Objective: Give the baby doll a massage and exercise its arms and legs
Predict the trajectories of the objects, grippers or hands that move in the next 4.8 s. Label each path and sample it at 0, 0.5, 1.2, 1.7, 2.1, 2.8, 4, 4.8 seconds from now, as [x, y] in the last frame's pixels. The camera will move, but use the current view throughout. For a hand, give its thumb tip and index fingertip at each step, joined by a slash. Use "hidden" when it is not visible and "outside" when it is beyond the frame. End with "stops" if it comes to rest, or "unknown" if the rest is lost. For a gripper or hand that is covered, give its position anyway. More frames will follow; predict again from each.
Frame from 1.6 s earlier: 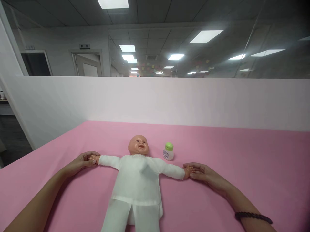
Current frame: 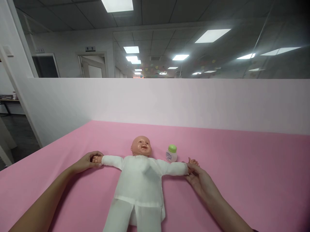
left hand: [102, 164]/[104, 159] [113, 146]/[112, 139] [129, 145]/[129, 149] [121, 143]/[117, 136] [109, 172]/[109, 161] [107, 184]/[110, 176] [127, 140]/[127, 143] [105, 196]/[111, 186]
right hand: [187, 162]/[187, 161] [173, 158]/[179, 148] [157, 149]/[157, 152] [163, 149]/[168, 140] [178, 195]/[176, 188] [179, 201]/[176, 188] [158, 143]/[159, 143] [183, 219]/[173, 203]

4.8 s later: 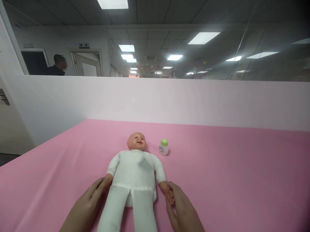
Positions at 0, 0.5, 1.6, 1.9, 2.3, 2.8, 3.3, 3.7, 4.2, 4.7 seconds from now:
left hand: [104, 184]/[109, 176] [113, 151]/[111, 141] [120, 135]/[119, 134] [112, 148]/[114, 140] [104, 189]/[111, 183] [106, 180]/[109, 179] [120, 135]/[119, 132] [125, 139]/[124, 142] [119, 135]/[119, 135] [107, 164]/[107, 155]
right hand: [170, 198]/[163, 186] [160, 150]/[165, 142] [155, 138]/[156, 132] [159, 153]/[163, 143] [168, 193]/[164, 177] [168, 186]/[167, 173] [155, 138]/[155, 138] [151, 143]/[151, 145] [154, 138]/[154, 137] [163, 165]/[164, 155]

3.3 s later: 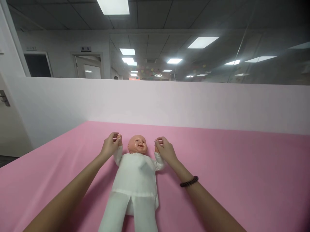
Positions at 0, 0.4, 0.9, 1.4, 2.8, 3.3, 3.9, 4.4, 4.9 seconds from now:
left hand: [120, 137]/[119, 135] [126, 141]/[125, 145] [119, 138]/[119, 137] [107, 168]/[108, 159] [105, 186]/[106, 184] [105, 192]/[108, 189] [106, 196]/[110, 194] [106, 177]/[105, 168] [100, 142]/[99, 138]
right hand: [156, 141]/[156, 141] [153, 146]/[152, 148] [155, 141]/[155, 140] [165, 170]/[167, 159] [171, 194]/[169, 180] [170, 199]/[166, 187] [170, 204]/[163, 191] [170, 185]/[172, 172] [182, 152]/[186, 150]

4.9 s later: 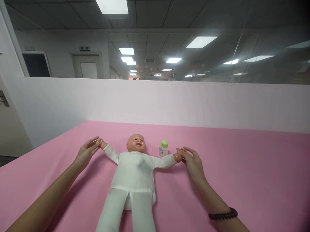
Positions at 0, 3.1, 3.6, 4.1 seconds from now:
right hand: [179, 150]/[183, 148] [179, 159]/[176, 156] [178, 159]/[175, 157] [175, 153]/[174, 147]

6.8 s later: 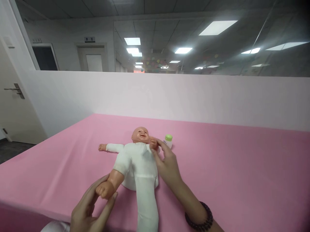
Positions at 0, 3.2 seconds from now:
baby doll in white outfit: [139, 165] [139, 155]
right hand: [154, 148]/[153, 139] [175, 136]/[177, 131]

